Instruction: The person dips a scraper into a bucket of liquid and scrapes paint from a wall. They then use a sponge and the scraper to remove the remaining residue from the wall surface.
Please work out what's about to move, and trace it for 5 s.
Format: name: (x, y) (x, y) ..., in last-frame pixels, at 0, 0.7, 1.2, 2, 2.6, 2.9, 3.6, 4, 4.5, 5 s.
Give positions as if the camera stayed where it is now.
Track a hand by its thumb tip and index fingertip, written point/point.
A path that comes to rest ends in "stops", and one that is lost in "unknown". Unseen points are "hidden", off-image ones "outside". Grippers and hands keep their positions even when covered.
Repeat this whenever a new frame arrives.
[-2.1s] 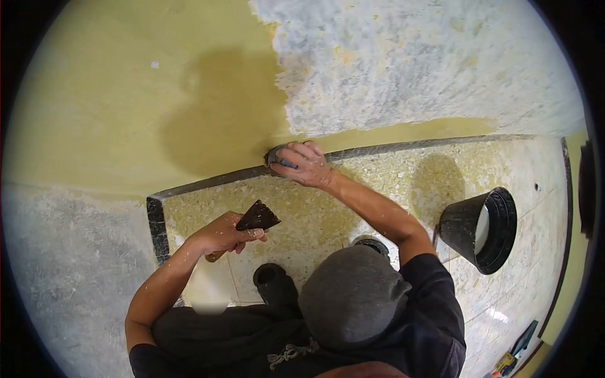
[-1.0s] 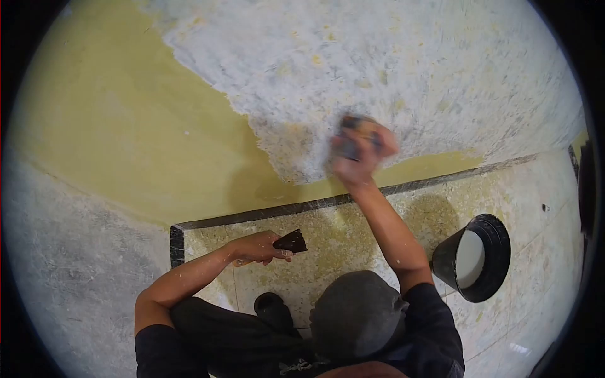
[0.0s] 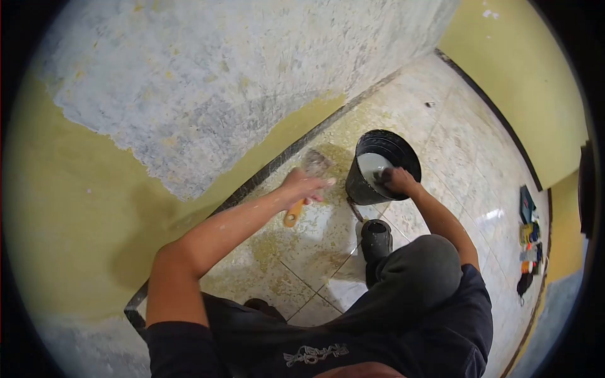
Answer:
metal scraper with orange handle: (304, 187) (375, 174) (330, 173) (191, 214) (187, 227) (194, 220) (255, 197) (236, 197) (235, 193) (238, 193)
dark sponge: (384, 177) (414, 174) (405, 173) (380, 170) stops
left hand: (333, 182)/(318, 188) (386, 171)/(379, 175) (341, 160)/(337, 173) (204, 195)/(192, 202) (195, 207)/(186, 218) (203, 201)/(193, 212) (233, 186)/(242, 188) (223, 185)/(232, 189) (219, 181)/(222, 190) (224, 184)/(227, 188)
right hand: (385, 182)/(384, 174) (417, 176)/(412, 170) (411, 156)/(402, 146) (226, 215)/(223, 212) (245, 218)/(238, 220) (245, 221)/(239, 223) (246, 195)/(245, 195) (228, 194)/(226, 189) (220, 189)/(221, 184) (226, 188)/(226, 188)

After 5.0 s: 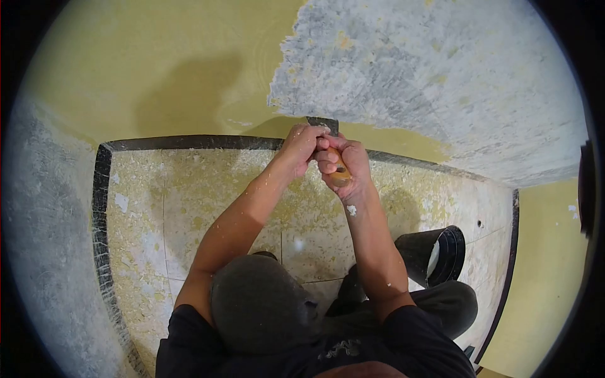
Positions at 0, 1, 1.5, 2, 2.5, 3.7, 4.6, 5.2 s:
metal scraper with orange handle: (332, 150) (319, 146) (318, 147) (318, 143) (321, 149) (319, 137) (346, 138) (351, 139)
left hand: (326, 129)/(324, 136) (315, 129)/(311, 133) (316, 129)/(310, 139) (318, 125)/(308, 135) (317, 129)/(312, 141) (314, 145)/(309, 136) (328, 149)/(331, 141) (339, 150)/(342, 142)
right hand: (328, 135)/(327, 135) (323, 132)/(320, 128) (319, 136)/(325, 132) (322, 137)/(329, 131) (324, 139)/(328, 133) (317, 138)/(318, 125) (342, 139)/(347, 133) (351, 141)/(355, 134)

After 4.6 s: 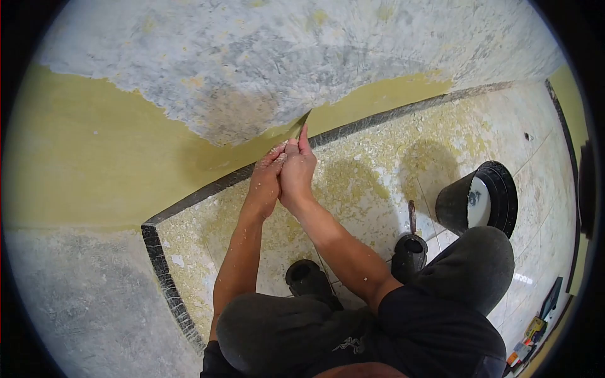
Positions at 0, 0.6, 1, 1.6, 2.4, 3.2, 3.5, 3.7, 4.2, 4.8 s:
metal scraper with orange handle: (299, 135) (302, 134) (298, 131) (299, 132) (320, 127) (322, 131) (323, 124) (325, 122) (318, 125) (313, 127)
left hand: (282, 157)/(287, 145) (291, 154)/(297, 141) (282, 152)/(292, 142) (289, 159)/(295, 148) (306, 146)/(311, 134) (335, 110)/(339, 115) (337, 109)/(339, 114) (339, 106)/(339, 111) (328, 113)/(330, 119) (326, 116)/(331, 121)
right hand: (291, 141)/(303, 127) (298, 138)/(309, 124) (288, 134)/(302, 120) (296, 140)/(302, 125) (313, 133)/(322, 121) (332, 108)/(325, 98) (325, 106)/(322, 96) (331, 102)/(328, 94) (326, 113)/(325, 105) (319, 113)/(314, 108)

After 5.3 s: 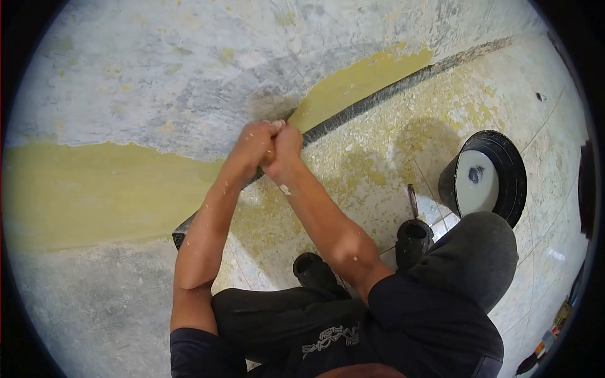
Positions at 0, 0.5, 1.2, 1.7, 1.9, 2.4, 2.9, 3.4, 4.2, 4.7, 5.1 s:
metal scraper with orange handle: (279, 132) (278, 136) (275, 137) (275, 139) (266, 145) (257, 153) (258, 149) (268, 148) (254, 153) (265, 156) (281, 141)
left hand: (278, 123)/(284, 134) (277, 129)/(283, 143) (274, 132)/(276, 143) (274, 133)/(277, 140) (266, 134)/(273, 143) (255, 142)/(258, 150) (260, 149)/(261, 151) (260, 144)/(261, 152) (253, 154)/(255, 156) (273, 189)/(250, 144) (266, 146)/(266, 129)
right hand: (275, 123)/(273, 118) (275, 131)/(273, 127) (271, 130)/(265, 127) (270, 132)/(265, 129) (268, 130)/(259, 130) (260, 136)/(248, 134) (259, 139)/(250, 137) (266, 138)/(252, 137) (254, 146)/(244, 146) (252, 142)/(251, 148) (291, 160)/(298, 149)

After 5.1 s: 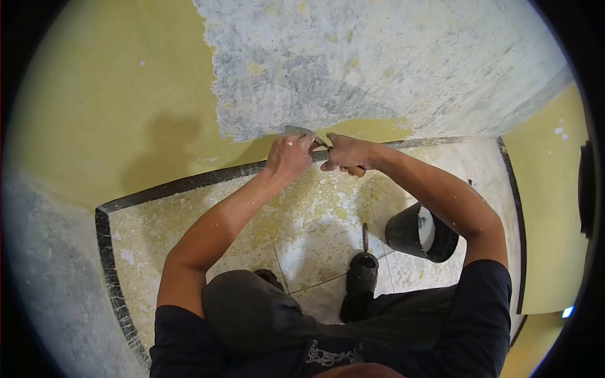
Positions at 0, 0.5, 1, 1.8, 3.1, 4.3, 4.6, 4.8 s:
metal scraper with orange handle: (324, 147) (357, 121) (385, 127) (379, 126) (376, 122) (372, 127) (375, 124) (375, 123)
left hand: (308, 146)/(316, 132) (372, 141)/(368, 146) (378, 121)/(387, 120) (371, 120)/(384, 122) (376, 118)/(384, 118) (370, 123)/(381, 125) (377, 123)/(384, 125) (375, 122)/(383, 123)
right hand: (329, 165)/(330, 160) (363, 126)/(372, 122) (390, 124)/(396, 126) (392, 143)/(384, 128) (389, 127)/(381, 121) (381, 131)/(375, 126) (384, 129)/(378, 121) (384, 128)/(377, 119)

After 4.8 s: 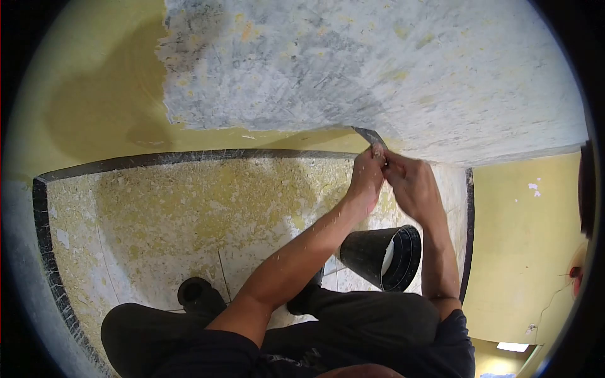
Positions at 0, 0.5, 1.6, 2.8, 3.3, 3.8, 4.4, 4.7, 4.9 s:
metal scraper with orange handle: (381, 150) (377, 151) (364, 152) (365, 149) (374, 148) (391, 161) (393, 155) stops
left hand: (380, 147)/(389, 152) (375, 147)/(384, 152) (367, 149)/(374, 151) (364, 145)/(372, 148) (371, 149)/(377, 148) (386, 154)/(396, 161) (389, 149)/(398, 155) stops
right hand: (394, 166)/(387, 149) (389, 169)/(383, 152) (377, 169)/(370, 152) (380, 170)/(374, 155) (389, 181)/(379, 158) (403, 181)/(395, 166) (403, 167)/(398, 159) stops

